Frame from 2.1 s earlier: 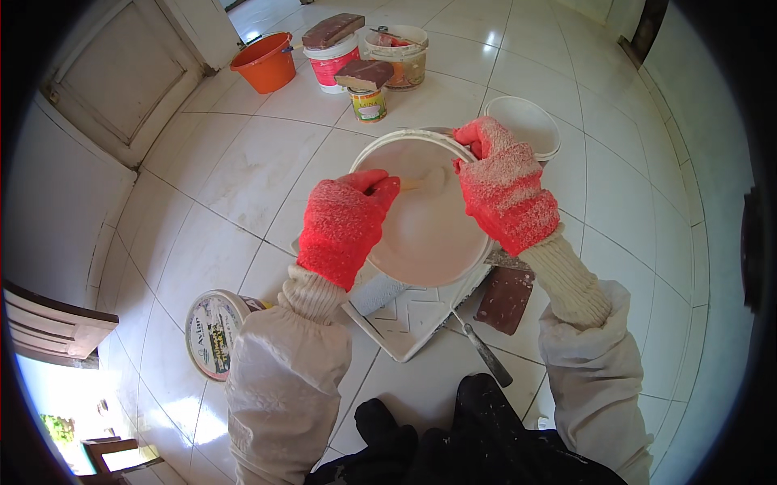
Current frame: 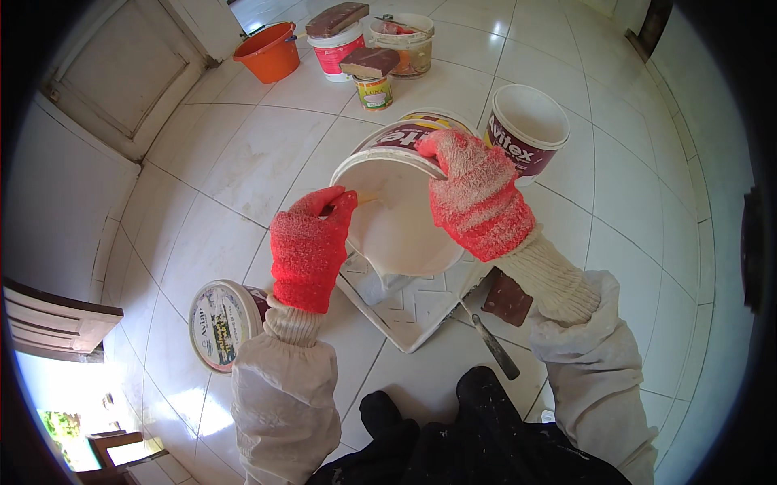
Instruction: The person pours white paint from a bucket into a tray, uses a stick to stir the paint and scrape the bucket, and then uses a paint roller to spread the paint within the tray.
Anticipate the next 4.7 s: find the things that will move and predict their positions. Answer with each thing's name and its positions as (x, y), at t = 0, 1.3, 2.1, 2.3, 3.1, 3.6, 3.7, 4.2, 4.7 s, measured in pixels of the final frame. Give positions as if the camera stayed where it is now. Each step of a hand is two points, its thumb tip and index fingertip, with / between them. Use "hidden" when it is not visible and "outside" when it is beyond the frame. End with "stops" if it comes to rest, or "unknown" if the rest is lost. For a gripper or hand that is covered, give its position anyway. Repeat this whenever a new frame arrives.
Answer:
open maroon bucket of white paint: (403, 200) (452, 169) (433, 164) (433, 134) (429, 106) (428, 115) stops
small red-handled brush: (364, 199) (417, 162) (401, 155) (401, 144) (401, 109) (402, 116) (401, 112) (398, 94) (398, 94)
long flat stirring stick: (448, 234) (448, 234) (448, 234) (448, 234) (448, 234) (448, 234) (448, 234) (451, 226) (423, 228)
left hand: (352, 199)/(341, 195) (406, 161)/(391, 155) (394, 152)/(384, 153) (395, 138)/(384, 136) (397, 100)/(389, 101) (398, 104)/(393, 101) (398, 107)/(393, 104) (410, 211)/(418, 201) (459, 381)/(471, 360)
right hand: (438, 177)/(426, 149) (484, 147)/(483, 124) (480, 123)/(481, 107) (477, 111)/(483, 98) (458, 91)/(471, 85) (457, 108)/(463, 102) (451, 127)/(465, 109) (486, 261)/(477, 235) (456, 257)/(460, 244)

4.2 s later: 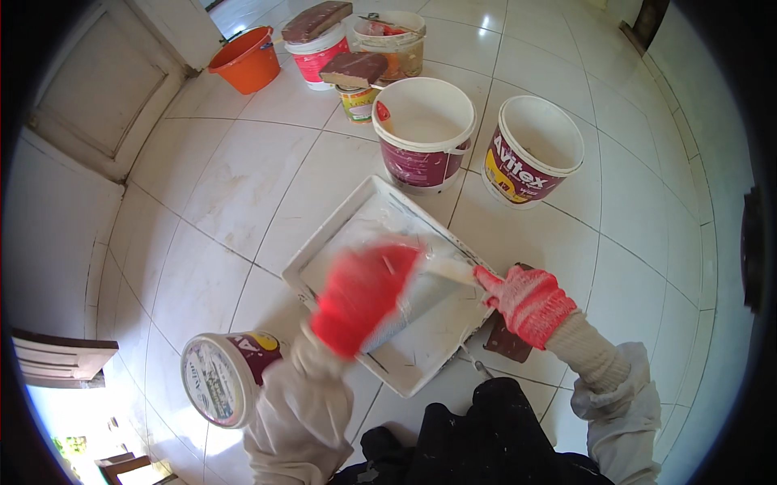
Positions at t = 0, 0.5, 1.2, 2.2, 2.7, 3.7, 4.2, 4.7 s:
long flat stirring stick: (452, 270) (421, 282) (431, 259) (417, 255) (417, 255) (476, 169) (421, 149) (399, 140)
paint roller: (407, 310) (407, 310) (420, 321) (435, 334) (392, 290) (428, 257) (441, 341) (394, 296)
left hand: (406, 262)/(414, 247) (460, 416)/(472, 395) (517, 377)/(520, 391) (516, 412)/(517, 408) (489, 307)/(489, 283) (461, 177)/(455, 167) (423, 172)/(404, 153) (401, 166)/(382, 146)
right hand: (489, 302)/(479, 271) (457, 301)/(461, 284) (462, 257)/(464, 237) (522, 386)/(527, 362) (489, 350)/(485, 332) (483, 360)/(482, 331) (529, 398)/(531, 375) (490, 358)/(489, 333)

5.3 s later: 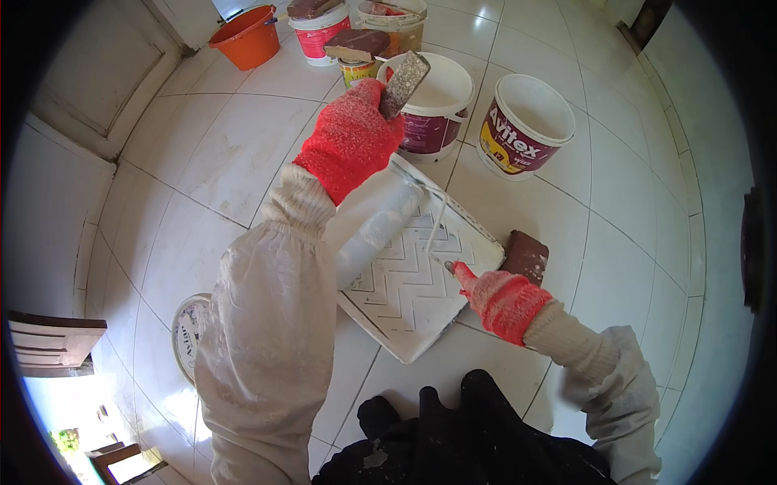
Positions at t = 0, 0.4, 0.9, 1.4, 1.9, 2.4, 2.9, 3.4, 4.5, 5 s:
long flat stirring stick: (398, 92) (427, 100) (433, 108) (385, 89) (404, 96) (412, 104) (430, 265) (437, 302) (454, 286) (435, 311)
paint roller: (378, 236) (397, 263) (399, 268) (380, 237) (418, 294) (410, 286) (412, 291) (415, 297) (429, 308) (434, 303)
left hand: (401, 115)/(380, 101) (425, 126)/(407, 114) (428, 134)/(411, 121) (393, 113)/(371, 98) (411, 120)/(387, 101) (413, 129)/(394, 116) (482, 269)/(480, 254) (481, 351)/(483, 339) (499, 385)/(513, 358) (488, 379)/(512, 353)
right hand: (469, 298)/(466, 273) (486, 343)/(485, 311) (476, 355)/(477, 322) (453, 329)/(452, 298) (500, 379)/(502, 352) (494, 370)/(496, 344) (525, 349)/(544, 328) (506, 336)/(510, 311) (507, 321)/(512, 293) (500, 328)/(503, 301)

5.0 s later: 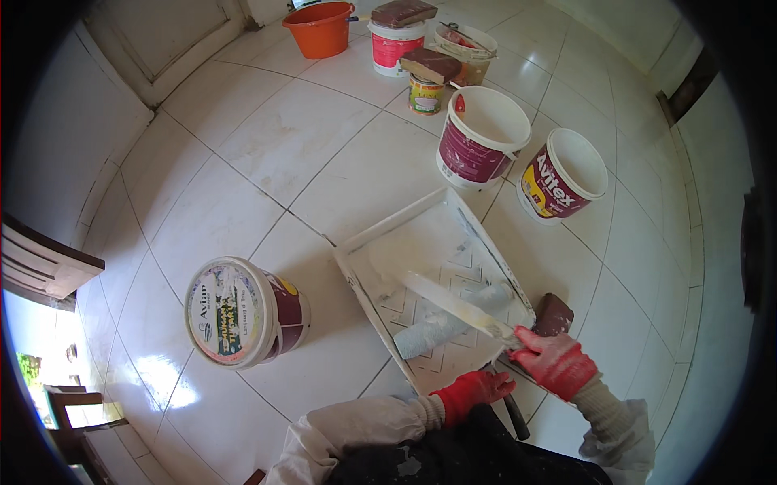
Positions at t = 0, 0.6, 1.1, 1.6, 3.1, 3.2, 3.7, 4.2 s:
long flat stirring stick: (476, 318) (459, 323) (469, 301) (475, 314) (484, 279) (474, 288) (478, 297) (504, 272)
paint roller: (452, 320) (452, 320) (451, 321) (451, 320) (490, 327) stops
lidded maroon paint bucket: (246, 313) (246, 313) (246, 313) (246, 313) (221, 298) (229, 294) stops
left hand: (487, 401)/(514, 380) (510, 386)/(508, 387) (509, 386)/(512, 385) (505, 394)/(503, 392) (243, 319)/(246, 315) (304, 326)/(309, 322) (413, 340)/(405, 346) (430, 343)/(422, 350)
right hand: (516, 349)/(521, 326) (507, 357)/(509, 330) (510, 346)/(514, 319) (519, 345)/(523, 320) (521, 311)/(520, 289) (513, 317)/(511, 292) (526, 320)/(526, 294) (538, 309)/(542, 285)

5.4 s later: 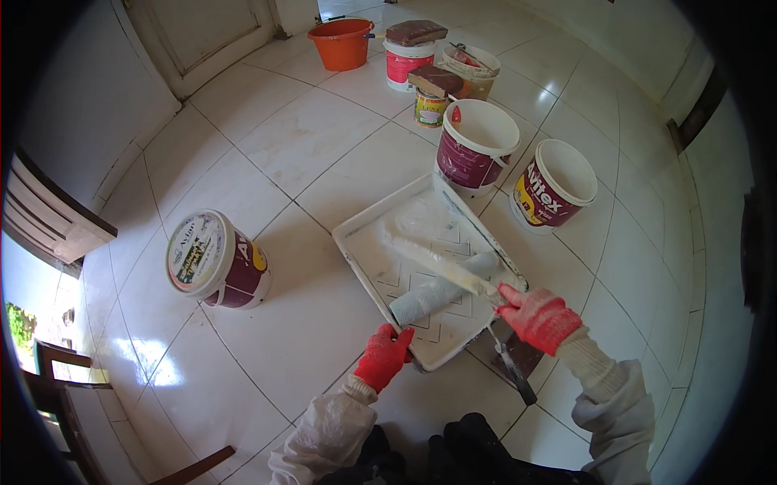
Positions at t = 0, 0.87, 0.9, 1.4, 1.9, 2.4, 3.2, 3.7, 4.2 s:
long flat stirring stick: (461, 276) (483, 251) (482, 252) (485, 263) (494, 249) (488, 261) (501, 253) (503, 265) (501, 266)
left hand: (413, 330)/(405, 338) (415, 330)/(405, 339) (415, 330)/(404, 338) (379, 281)/(379, 294) stops
right hand: (507, 306)/(512, 286) (514, 301)/(518, 280) (513, 299)/(516, 277) (525, 296)/(531, 284) (532, 286)/(537, 275) (529, 297)/(534, 282) (528, 293)/(534, 279) (543, 298)/(549, 284) (538, 307)/(544, 291)

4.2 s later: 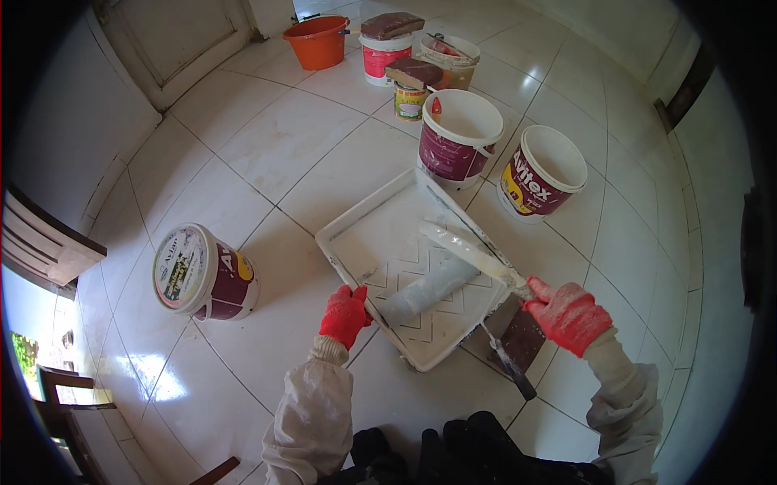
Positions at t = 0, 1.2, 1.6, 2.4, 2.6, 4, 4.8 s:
long flat stirring stick: (488, 262) (471, 274) (458, 281) (436, 280) (440, 273) (460, 265) (476, 264)
right hand: (529, 303)/(535, 285) (520, 310)/(524, 291) (502, 312)/(506, 291) (481, 304)/(483, 281) (479, 302)/(481, 277) (509, 298)/(512, 273) (522, 296)/(528, 280)

